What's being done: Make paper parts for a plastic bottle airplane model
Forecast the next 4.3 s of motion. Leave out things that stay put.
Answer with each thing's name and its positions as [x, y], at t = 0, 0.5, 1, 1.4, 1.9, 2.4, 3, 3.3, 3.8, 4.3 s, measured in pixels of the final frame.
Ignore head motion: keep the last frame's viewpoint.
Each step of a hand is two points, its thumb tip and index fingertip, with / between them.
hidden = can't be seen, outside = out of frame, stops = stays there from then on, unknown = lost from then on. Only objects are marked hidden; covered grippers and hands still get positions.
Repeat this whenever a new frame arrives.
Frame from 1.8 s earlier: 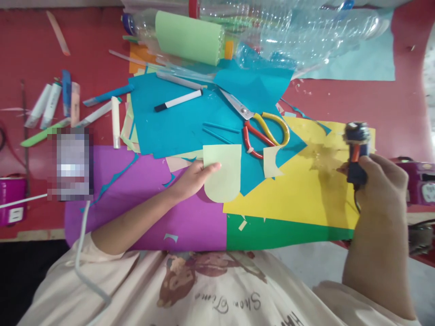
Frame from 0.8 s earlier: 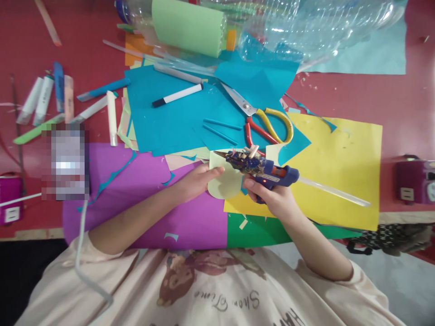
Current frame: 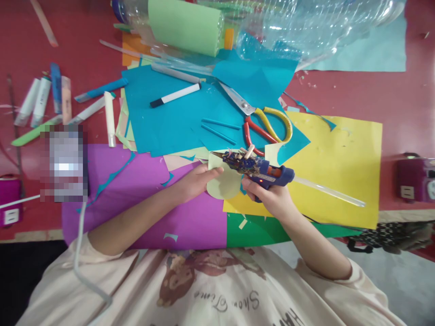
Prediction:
dark blue hot glue gun: [260, 169] [265, 169] [272, 168] [285, 168] [299, 171] [296, 170] [275, 170] [287, 169] [293, 172] [360, 148]
right hand: [239, 180]/[249, 188] [244, 181]/[255, 190] [249, 178]/[261, 192] [257, 178]/[269, 190] [271, 179]/[280, 192] [267, 179]/[278, 194] [252, 179]/[267, 194] [262, 178]/[273, 191] [267, 181]/[279, 194] [347, 149]/[348, 154]

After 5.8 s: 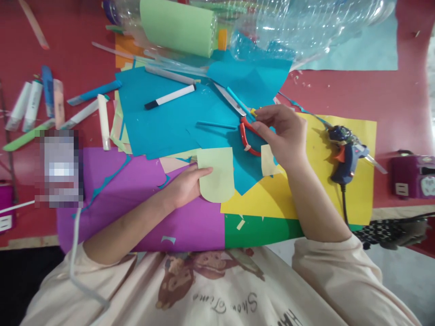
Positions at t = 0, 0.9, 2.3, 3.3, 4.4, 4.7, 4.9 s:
light green rounded paper piece: [216, 175] [216, 177] [217, 179] [216, 183] stops
thin blue stick: [241, 104] [212, 151] [215, 156] [211, 164] [213, 168] stops
left hand: [216, 168]/[224, 157] [216, 168]/[224, 156] [219, 171]/[227, 165] [213, 166]/[210, 166] [216, 170]/[210, 169] [212, 173]/[208, 158] [211, 172]/[209, 159]
right hand: [251, 122]/[252, 119] [229, 150]/[227, 152] [223, 160]/[223, 148] [220, 169]/[220, 156] [215, 171]/[221, 169] stops

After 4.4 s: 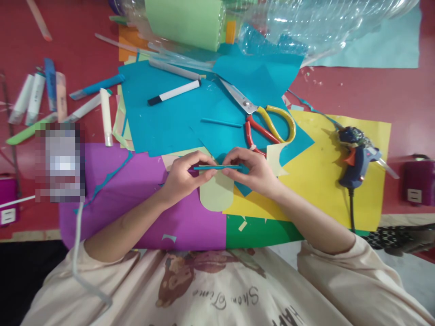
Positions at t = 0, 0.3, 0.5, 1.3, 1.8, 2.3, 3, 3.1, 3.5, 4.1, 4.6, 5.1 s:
left hand: [219, 170]/[213, 169] [215, 172]/[211, 157] [215, 171]/[212, 158] [212, 172]/[212, 159] [209, 166]/[205, 156] [211, 169]/[210, 161] [219, 174]/[216, 171] [216, 170]/[214, 170] [207, 165]/[208, 166] [213, 171]/[215, 171] stops
right hand: [219, 171]/[224, 168] [220, 170]/[224, 169] [221, 170]/[224, 171] [222, 169]/[226, 169] [226, 166]/[229, 167] [224, 168]/[228, 169] [221, 171]/[226, 172] [220, 171]/[226, 168] [226, 165]/[230, 163] [223, 169]/[225, 167] [224, 171]/[226, 170] [227, 171]/[232, 170]

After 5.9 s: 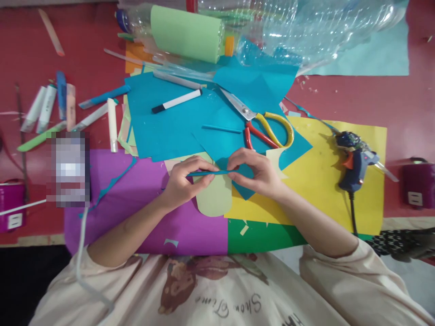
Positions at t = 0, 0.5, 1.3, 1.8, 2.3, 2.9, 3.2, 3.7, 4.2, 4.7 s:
light green rounded paper piece: [214, 193] [213, 192] [214, 191] [208, 180] [177, 154] stops
thin blue stick: [213, 173] [212, 171] [213, 169] [207, 156] [174, 130] stops
light green rounded paper piece: hidden hidden hidden hidden [213, 168] [213, 168] [213, 168] [217, 165] [219, 152] [224, 165]
left hand: [213, 174]/[216, 175] [211, 172]/[216, 173] [217, 171]/[218, 169] [205, 158]/[206, 157] [165, 133]/[172, 128] [209, 176]/[208, 175] [210, 178]/[215, 174] [203, 176]/[213, 177] [170, 164]/[197, 149] [198, 186]/[210, 190]
right hand: [227, 175]/[228, 176] [239, 155]/[242, 159] [225, 170]/[227, 160] [235, 157]/[238, 156] [247, 145]/[247, 164] [222, 173]/[218, 163] [225, 170]/[218, 162] [229, 166]/[221, 162] [224, 169]/[224, 171] [238, 152]/[225, 155]

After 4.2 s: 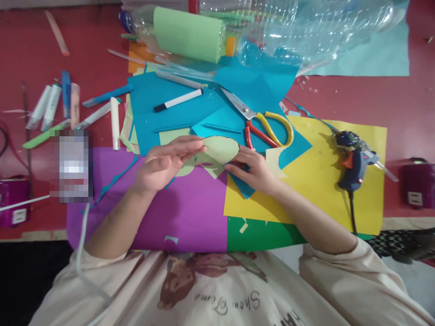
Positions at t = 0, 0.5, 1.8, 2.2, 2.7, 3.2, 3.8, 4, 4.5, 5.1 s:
dark blue hot glue gun: [356, 156] [356, 156] [356, 156] [356, 156] [356, 156] [356, 155] [380, 152] [341, 156] [255, 172] [251, 172]
light green rounded paper piece: [219, 150] [223, 163] [221, 167] [221, 176] [216, 170] [216, 169] [216, 169] [217, 171] [222, 181] [222, 182]
left hand: [171, 160]/[198, 146] [199, 182]/[209, 187] [218, 168]/[234, 166] [209, 159]/[232, 162] [214, 160]/[221, 163] [214, 161]/[222, 162] [214, 161]/[223, 162] [214, 163]/[224, 164] [224, 173]/[229, 176] [226, 174]/[229, 180]
right hand: [224, 167]/[224, 170] [238, 151]/[225, 153] [229, 167]/[223, 170] [225, 169]/[230, 163] [365, 155]/[354, 163] [339, 168]/[358, 176] [384, 155]/[340, 165] [324, 173]/[318, 173] [244, 187]/[244, 195] [238, 187]/[241, 197]

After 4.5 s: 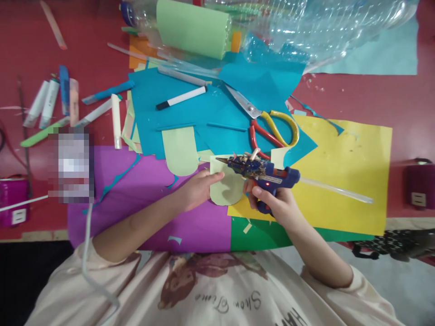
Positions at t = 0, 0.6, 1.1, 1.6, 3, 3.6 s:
dark blue hot glue gun: [265, 173] [260, 173] [260, 173] [263, 174] [284, 175] [290, 176]
right hand: [251, 187]/[249, 195] [244, 187]/[246, 197] [245, 186]/[248, 199] [247, 186]/[250, 197] [266, 185]/[268, 192] [274, 186]/[274, 193]

